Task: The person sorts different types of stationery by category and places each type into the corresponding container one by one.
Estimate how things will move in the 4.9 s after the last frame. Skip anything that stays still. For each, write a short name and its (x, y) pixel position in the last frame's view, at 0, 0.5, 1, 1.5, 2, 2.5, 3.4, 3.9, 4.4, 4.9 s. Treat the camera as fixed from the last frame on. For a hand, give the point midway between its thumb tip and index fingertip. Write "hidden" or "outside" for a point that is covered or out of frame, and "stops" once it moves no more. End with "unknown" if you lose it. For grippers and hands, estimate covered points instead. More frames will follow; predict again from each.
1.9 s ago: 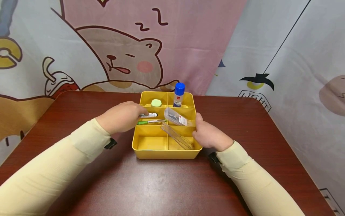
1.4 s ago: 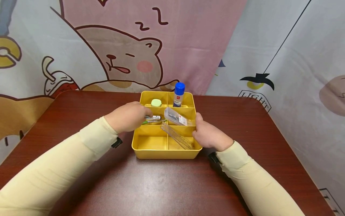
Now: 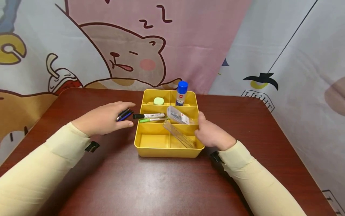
white marker with black cap: hidden (113, 114) (113, 114) (113, 114) (113, 114) (112, 114) (111, 113) (110, 107) (120, 104) (133, 108)
left hand: (135, 114) (108, 115) (106, 120) (106, 121) (105, 120) (105, 120) (103, 118) (101, 112) (110, 110) (123, 112)

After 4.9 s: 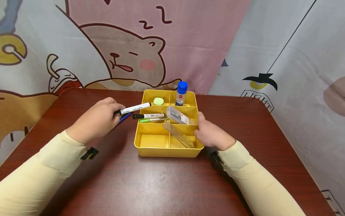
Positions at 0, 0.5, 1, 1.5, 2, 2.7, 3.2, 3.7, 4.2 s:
white marker with black cap: (133, 109) (139, 113) (143, 113) (144, 113) (146, 115) stops
left hand: (123, 112) (130, 114) (134, 116) (136, 117) (139, 117) (141, 119) (141, 118) (141, 120) (143, 120)

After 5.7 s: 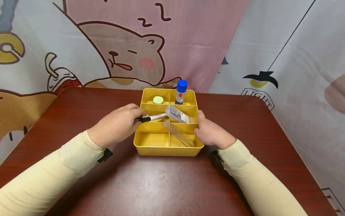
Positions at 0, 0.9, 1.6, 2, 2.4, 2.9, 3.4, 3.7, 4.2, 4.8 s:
slim black pen: hidden hidden (114, 114) (114, 114) (114, 114) (113, 114) (108, 109) (106, 107) (112, 109) (121, 122)
left hand: (144, 120) (142, 120) (119, 117) (106, 123) (102, 122) (101, 122) (97, 117) (96, 116) (100, 119) (110, 127)

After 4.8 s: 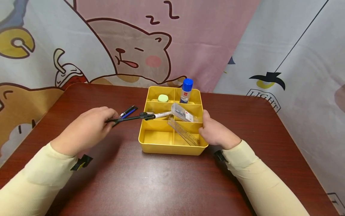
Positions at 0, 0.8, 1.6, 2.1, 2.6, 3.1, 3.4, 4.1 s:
slim black pen: (128, 119) (135, 125) (144, 127) (148, 128) (150, 130) (153, 130) (154, 130) (156, 130)
left hand: (116, 124) (122, 127) (133, 128) (137, 128) (141, 128) (145, 129) stops

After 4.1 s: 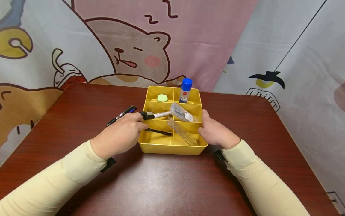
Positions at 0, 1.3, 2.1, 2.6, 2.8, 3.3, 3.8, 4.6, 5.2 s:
black pen with silver tip: (120, 115) (120, 115) (120, 115) (128, 109) (128, 109) (124, 104) (121, 101) (123, 103) (125, 111)
left hand: (146, 128) (122, 113) (126, 110) (127, 110) (127, 109) (123, 105) (122, 103) (125, 105) (129, 108)

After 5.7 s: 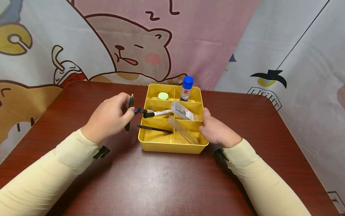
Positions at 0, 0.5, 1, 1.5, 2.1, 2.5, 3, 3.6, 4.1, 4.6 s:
black pen with silver tip: (129, 112) (131, 115) (132, 117) (133, 117) (135, 117) (137, 114) (137, 113) (142, 115) (144, 118) (143, 119)
left hand: (132, 109) (134, 111) (135, 113) (136, 114) (136, 114) (138, 111) (138, 108) (142, 112) (145, 114) (145, 113)

